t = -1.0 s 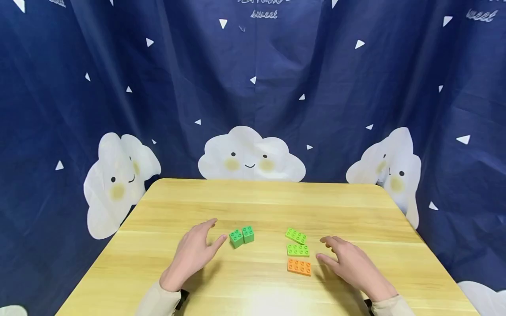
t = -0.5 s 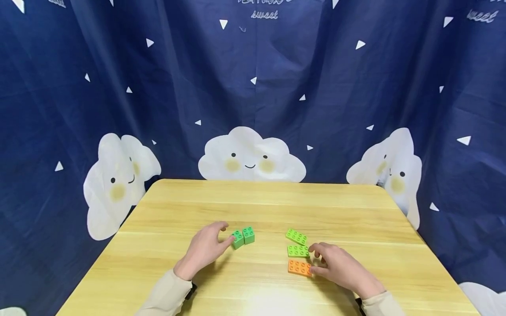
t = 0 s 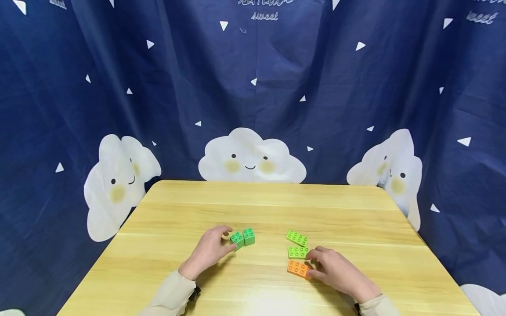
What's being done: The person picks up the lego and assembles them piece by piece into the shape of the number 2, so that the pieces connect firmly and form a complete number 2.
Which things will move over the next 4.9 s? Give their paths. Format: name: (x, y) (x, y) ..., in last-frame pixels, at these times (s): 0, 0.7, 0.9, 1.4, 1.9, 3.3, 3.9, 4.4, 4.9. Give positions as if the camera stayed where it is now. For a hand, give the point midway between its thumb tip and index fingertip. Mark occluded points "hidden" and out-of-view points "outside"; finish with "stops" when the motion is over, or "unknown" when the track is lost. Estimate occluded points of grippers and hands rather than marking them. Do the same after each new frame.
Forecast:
green square brick: (237, 240) (237, 239) (237, 240) (236, 243) (241, 246) (257, 246) (263, 248) (267, 253) (268, 255)
orange flat brick: (298, 269) (299, 268) (298, 267) (293, 266) (289, 265) (277, 261) stops
left hand: (233, 240) (237, 241) (237, 242) (237, 244) (241, 245) (258, 245) (263, 249) (267, 253) (269, 256)
right hand: (304, 270) (300, 270) (299, 270) (295, 268) (290, 267) (278, 263) stops

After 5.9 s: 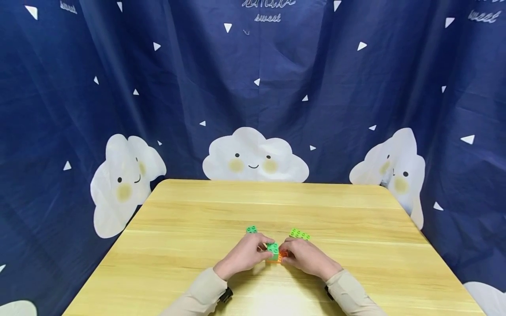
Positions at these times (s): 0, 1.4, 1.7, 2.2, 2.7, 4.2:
right hand: (279, 260) (275, 251) (274, 250) (274, 254) stops

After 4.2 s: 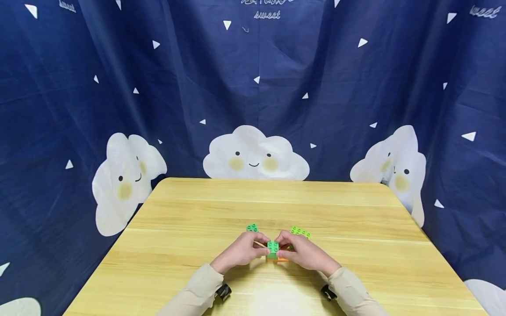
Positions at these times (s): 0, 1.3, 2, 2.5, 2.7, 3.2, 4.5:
right hand: (274, 253) (274, 253) (274, 253) (274, 253) (273, 253) (273, 251) (300, 245)

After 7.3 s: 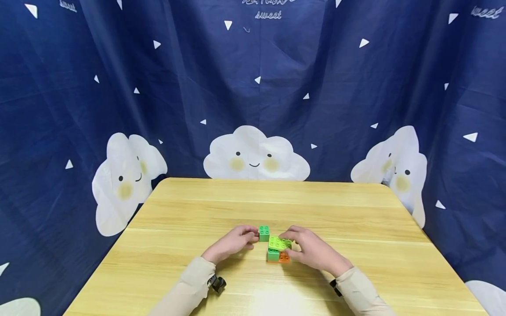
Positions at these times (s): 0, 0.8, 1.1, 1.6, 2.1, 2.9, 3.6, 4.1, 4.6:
left hand: (256, 235) (267, 246) (270, 247) stops

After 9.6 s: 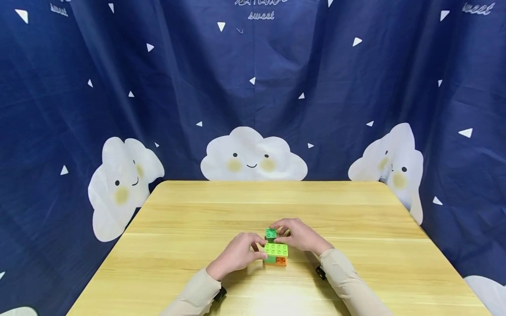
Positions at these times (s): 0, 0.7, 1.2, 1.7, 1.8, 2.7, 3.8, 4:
green square brick: (271, 234) (274, 235) (278, 231) (283, 231) (284, 231) (284, 231) (281, 243) (281, 244)
right hand: (271, 236) (273, 235) (275, 231) (282, 229) (282, 229) (283, 228) (280, 240) (281, 241)

